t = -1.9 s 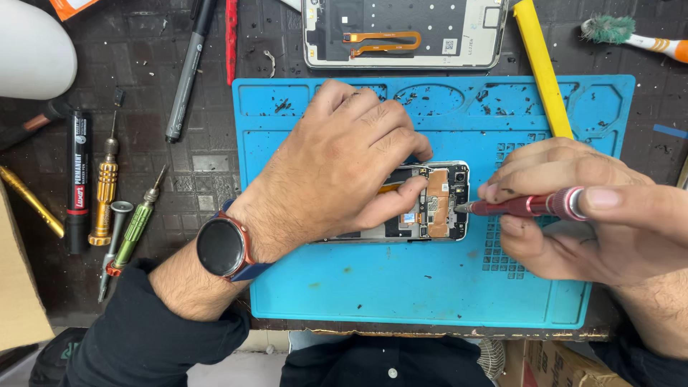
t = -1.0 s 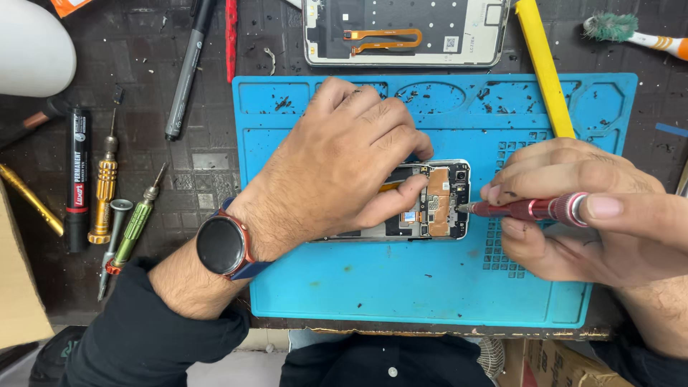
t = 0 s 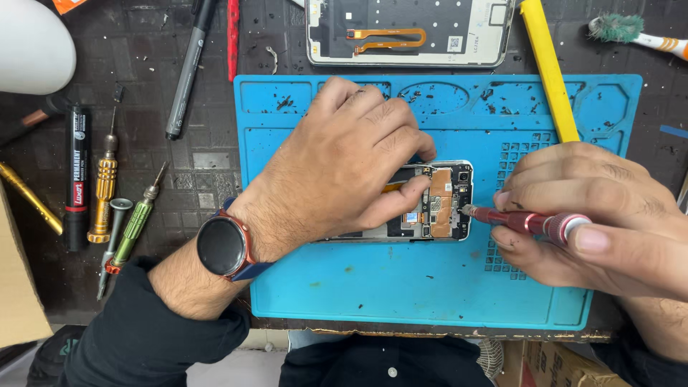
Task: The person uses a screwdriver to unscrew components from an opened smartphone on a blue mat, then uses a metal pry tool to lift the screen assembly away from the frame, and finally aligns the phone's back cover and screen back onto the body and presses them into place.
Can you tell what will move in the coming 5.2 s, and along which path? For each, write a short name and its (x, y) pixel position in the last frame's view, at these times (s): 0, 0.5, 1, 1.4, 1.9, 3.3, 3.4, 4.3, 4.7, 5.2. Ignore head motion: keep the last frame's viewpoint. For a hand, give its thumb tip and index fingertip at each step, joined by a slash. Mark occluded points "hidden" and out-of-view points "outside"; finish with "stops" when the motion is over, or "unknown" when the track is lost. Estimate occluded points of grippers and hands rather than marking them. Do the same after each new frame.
red precision screwdriver: (527, 221) (526, 218) (548, 144) (534, 130) (530, 129) (532, 130) (531, 130) (535, 130) (537, 129) (541, 130)
left hand: (423, 188)/(416, 156) (424, 187)/(416, 158) (442, 198)/(418, 151) (429, 245)/(429, 151) stops
right hand: (486, 216)/(511, 199) (488, 220)/(515, 204) (542, 163)/(592, 85) (520, 145)/(581, 59) (518, 144)/(566, 64) (510, 136)/(575, 54) (512, 137)/(577, 56) (514, 141)/(586, 62) stops

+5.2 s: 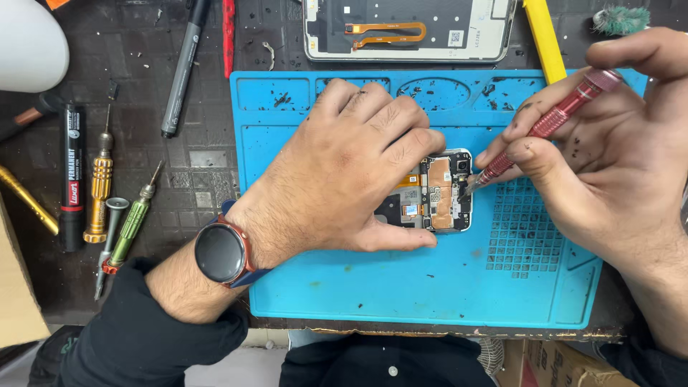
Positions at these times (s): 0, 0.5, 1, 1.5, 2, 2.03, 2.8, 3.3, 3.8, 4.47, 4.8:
red precision screwdriver: (543, 127) (551, 163) (527, 226) (524, 223) (512, 219) (512, 220) (513, 214) (517, 207) (505, 213) (512, 212) (497, 210)
right hand: (519, 137)/(591, 55) (509, 179)/(534, 154) (509, 233)/(559, 238) (505, 203)/(518, 216) (495, 222)/(543, 236) (494, 228)/(542, 237) (496, 232)/(555, 223) (505, 211)/(576, 201) (488, 228)/(534, 217) (501, 232)/(550, 214) (486, 225)/(526, 216)

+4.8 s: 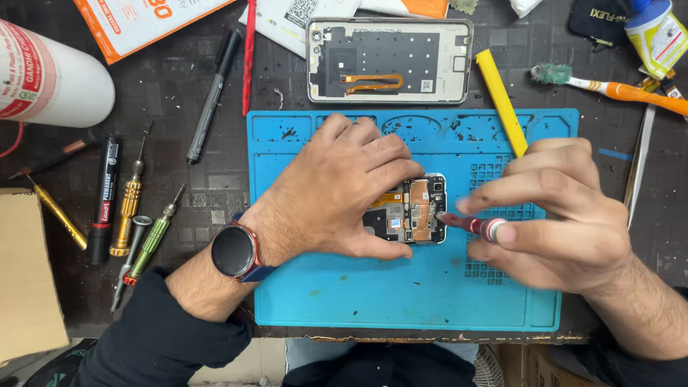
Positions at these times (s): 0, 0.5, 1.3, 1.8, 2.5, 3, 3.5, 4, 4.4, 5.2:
red precision screwdriver: (473, 225) (476, 230) (483, 218) (482, 204) (530, 145) (491, 136) (546, 133) (550, 136) (513, 200) (502, 206)
left hand: (406, 258)/(409, 171) (408, 257)/(412, 169) (421, 271)/(404, 167) (399, 167)/(390, 131) (400, 165)/(398, 126) (397, 165)/(393, 136) stops
right hand: (466, 239)/(496, 227) (467, 233)/(486, 235) (464, 219)/(513, 206) (473, 220)/(514, 186) (523, 150)/(577, 112) (500, 144)/(546, 117) (543, 136)/(579, 106) (525, 152)/(529, 138) (476, 224)/(533, 150) (476, 230)/(510, 159)

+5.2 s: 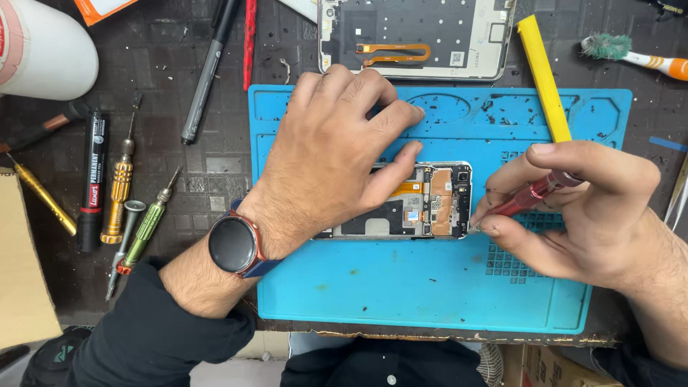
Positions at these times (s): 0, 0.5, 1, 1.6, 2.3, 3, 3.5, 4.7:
red precision screwdriver: (527, 198) (522, 205) (526, 260) (509, 273) (507, 268) (509, 263) (504, 265) (505, 259)
left hand: (411, 151)/(411, 116) (413, 149)/(411, 116) (412, 148)/(408, 117) (411, 147)/(409, 118) (409, 149)/(409, 118) (412, 148)/(410, 116) (409, 147)/(409, 117) (410, 148)/(402, 100)
right hand: (494, 222)/(542, 147) (496, 224)/(542, 162) (511, 266)/(489, 277) (518, 286)/(521, 279) (513, 289)/(524, 286) (490, 279)/(522, 275) (506, 269)/(532, 279) (500, 269)/(521, 268)

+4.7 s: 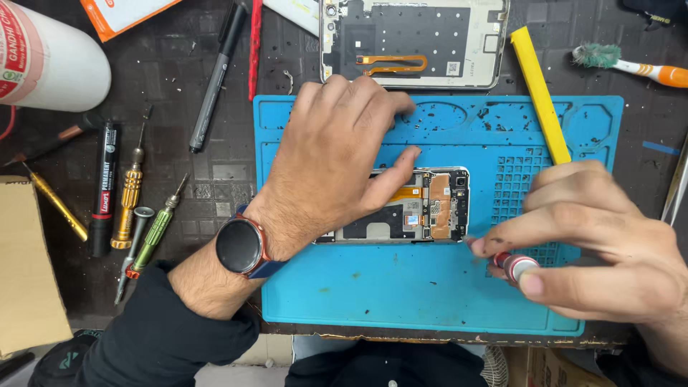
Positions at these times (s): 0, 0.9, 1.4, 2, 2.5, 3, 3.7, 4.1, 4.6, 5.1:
red precision screwdriver: (505, 262) (521, 109) (510, 105) (526, 109) (570, 129) (546, 138) (544, 141) (545, 142) (570, 172) (558, 172)
yellow utility knife: (542, 99) (542, 99) (544, 72) (545, 79) (549, 85) stops
left hand: (410, 154)/(402, 107) (415, 149)/(402, 95) (416, 149)/(406, 97) (414, 152)/(403, 98) (435, 181)/(432, 142) (434, 195)/(426, 180) (437, 197)/(430, 178) (436, 197)/(432, 179) (436, 199)/(428, 176) (438, 198)/(430, 171)
right hand: (500, 272)/(521, 271) (546, 114)/(578, 104) (538, 105)/(572, 96) (551, 104)/(572, 91) (613, 113)/(585, 96) (577, 120)/(578, 117) (576, 118)/(575, 118) (581, 121)/(573, 119) (571, 188)/(542, 165) (548, 186)/(534, 161)

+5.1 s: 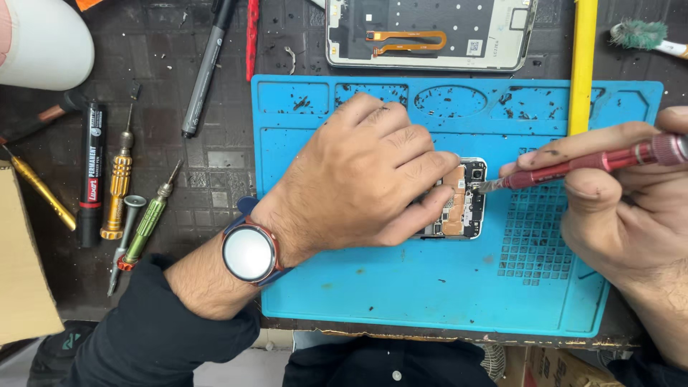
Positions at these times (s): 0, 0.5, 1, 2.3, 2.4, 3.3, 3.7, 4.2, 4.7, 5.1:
red precision screwdriver: (581, 166) (580, 166) (560, 187) (532, 206) (534, 205) (537, 196) (529, 189) (550, 178) (546, 189) (563, 192)
left hand: (448, 190)/(441, 161) (447, 193)/(443, 163) (447, 192)/(445, 161) (439, 187)/(439, 163) (440, 185)/(437, 162) (441, 189)/(439, 163) (442, 191)/(443, 162) (446, 194)/(444, 161) (449, 204)/(442, 189) (435, 201)/(432, 186)
right hand: (571, 181)/(553, 153) (566, 174)/(552, 158) (533, 202)/(555, 162) (511, 206)/(578, 198) (511, 223)/(603, 208) (511, 203)/(600, 189) (510, 191)/(587, 183) (518, 191)/(551, 165) (514, 196)/(520, 172) (528, 194)/(547, 174)

